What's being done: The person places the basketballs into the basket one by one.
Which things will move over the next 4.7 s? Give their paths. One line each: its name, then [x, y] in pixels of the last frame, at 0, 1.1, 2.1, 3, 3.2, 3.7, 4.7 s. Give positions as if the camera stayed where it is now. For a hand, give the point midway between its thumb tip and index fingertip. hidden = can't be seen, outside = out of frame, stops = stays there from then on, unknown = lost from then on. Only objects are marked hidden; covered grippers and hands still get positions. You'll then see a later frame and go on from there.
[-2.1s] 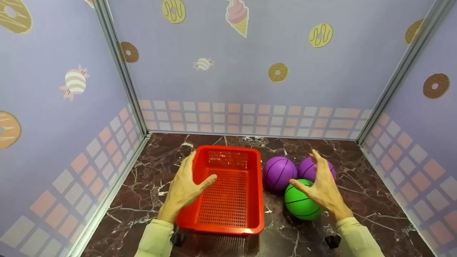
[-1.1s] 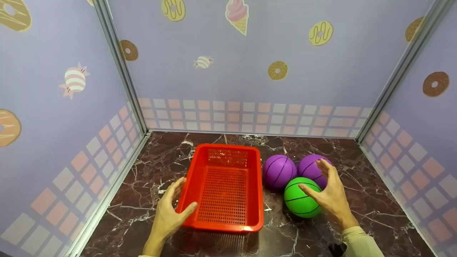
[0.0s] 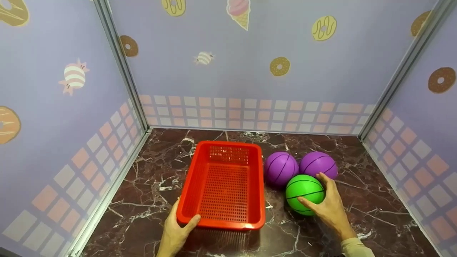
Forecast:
green basketball: [305, 195] [306, 194] [310, 191] [310, 181] [309, 179] [307, 174] [276, 167]
right hand: [307, 183] [306, 191] [310, 188] [312, 179] [311, 177] [309, 170] [280, 163]

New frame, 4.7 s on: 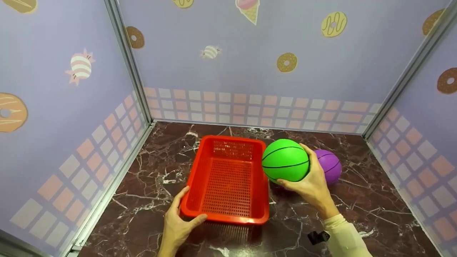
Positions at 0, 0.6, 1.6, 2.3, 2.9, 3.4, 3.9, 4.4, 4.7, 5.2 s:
green basketball: [286, 162] [269, 168] [255, 181] [246, 190] [242, 160] stops
right hand: [286, 160] [270, 166] [255, 178] [246, 186] [249, 186] [260, 178] [286, 163] [296, 163] [297, 164] [292, 168]

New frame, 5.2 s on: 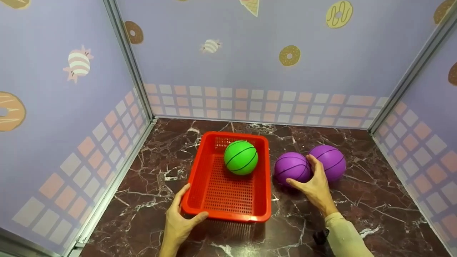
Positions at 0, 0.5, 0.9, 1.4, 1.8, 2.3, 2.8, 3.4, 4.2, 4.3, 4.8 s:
purple basketball: [293, 170] [290, 169] [287, 168] [286, 168] [290, 172] [302, 172] [302, 171] [297, 167] [272, 167] [269, 168] [252, 177]
right hand: [295, 164] [290, 167] [288, 165] [287, 165] [291, 169] [302, 170] [302, 169] [297, 165] [278, 165] [275, 166] [260, 173]

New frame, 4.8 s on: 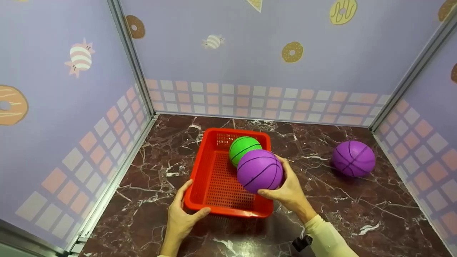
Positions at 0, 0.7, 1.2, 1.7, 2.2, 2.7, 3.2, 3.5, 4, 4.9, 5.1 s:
purple basketball: [260, 172] [254, 179] [242, 191] stops
purple basketball: [353, 159] [353, 159] [353, 159] [353, 159] [353, 159] [353, 159] [353, 159] [353, 159] [375, 178] [368, 172] [358, 168]
right hand: [262, 170] [258, 176] [264, 171] [270, 170] [281, 169] [306, 165] [358, 152] [365, 155] [371, 174] [367, 168] [358, 163]

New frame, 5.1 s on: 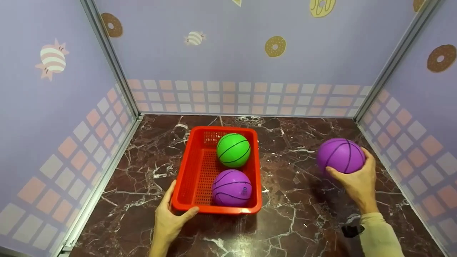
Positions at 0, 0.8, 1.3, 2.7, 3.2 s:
purple basketball: [341, 159] [304, 142] [269, 140] [203, 154] [203, 154]
right hand: [343, 154] [306, 137] [274, 135] [220, 149] [228, 147]

